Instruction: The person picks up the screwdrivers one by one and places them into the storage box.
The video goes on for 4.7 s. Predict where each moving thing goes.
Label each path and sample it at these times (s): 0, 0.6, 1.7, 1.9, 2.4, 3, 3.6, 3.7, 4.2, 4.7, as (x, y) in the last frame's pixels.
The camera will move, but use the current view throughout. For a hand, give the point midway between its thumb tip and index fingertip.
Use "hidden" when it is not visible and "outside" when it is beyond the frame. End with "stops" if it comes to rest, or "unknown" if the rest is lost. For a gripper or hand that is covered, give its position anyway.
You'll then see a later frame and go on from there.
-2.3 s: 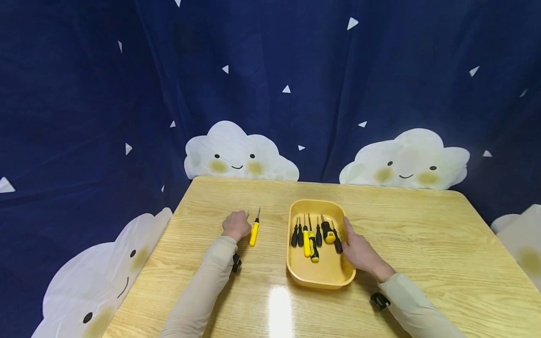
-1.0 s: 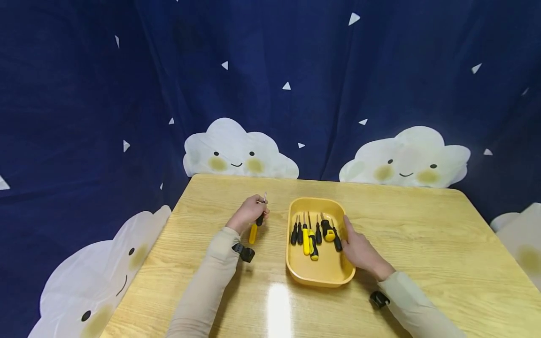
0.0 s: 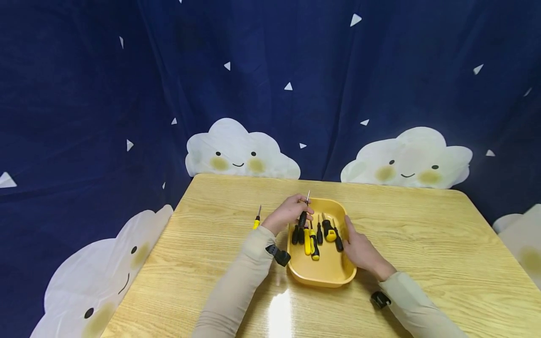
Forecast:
black-handled screwdriver: (303, 217) (319, 221) (320, 229) (320, 229) (320, 231) (323, 233) (324, 233) (325, 233) (320, 230) (320, 230)
left hand: (312, 205) (326, 211) (328, 216) (327, 216) (325, 222) (325, 224) (326, 218) (326, 216) (325, 211) (317, 203)

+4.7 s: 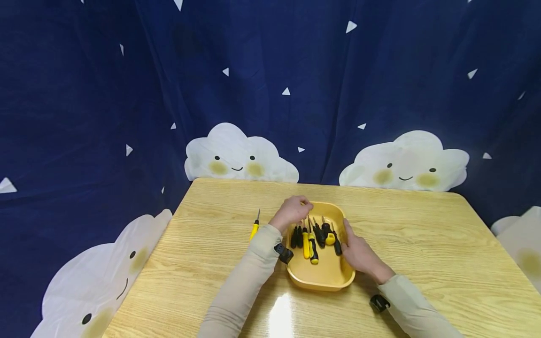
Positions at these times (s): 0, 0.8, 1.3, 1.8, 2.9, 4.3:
yellow-handled screwdriver with black collar: (254, 229) (254, 229) (254, 229) (254, 229) (255, 225) (250, 213)
left hand: (315, 206) (282, 204) (268, 213) (260, 217) (257, 227) (253, 212)

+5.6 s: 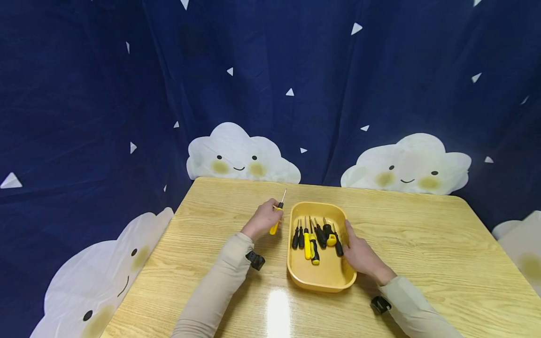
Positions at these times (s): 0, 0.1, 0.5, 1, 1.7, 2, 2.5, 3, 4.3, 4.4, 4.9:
yellow-handled screwdriver with black collar: (277, 216) (281, 217) (289, 218) (304, 220) (317, 223) (320, 224) (327, 228) (324, 231) stops
left hand: (284, 209) (286, 211) (295, 212) (309, 213) (323, 215) (326, 215) (331, 221) (330, 222) stops

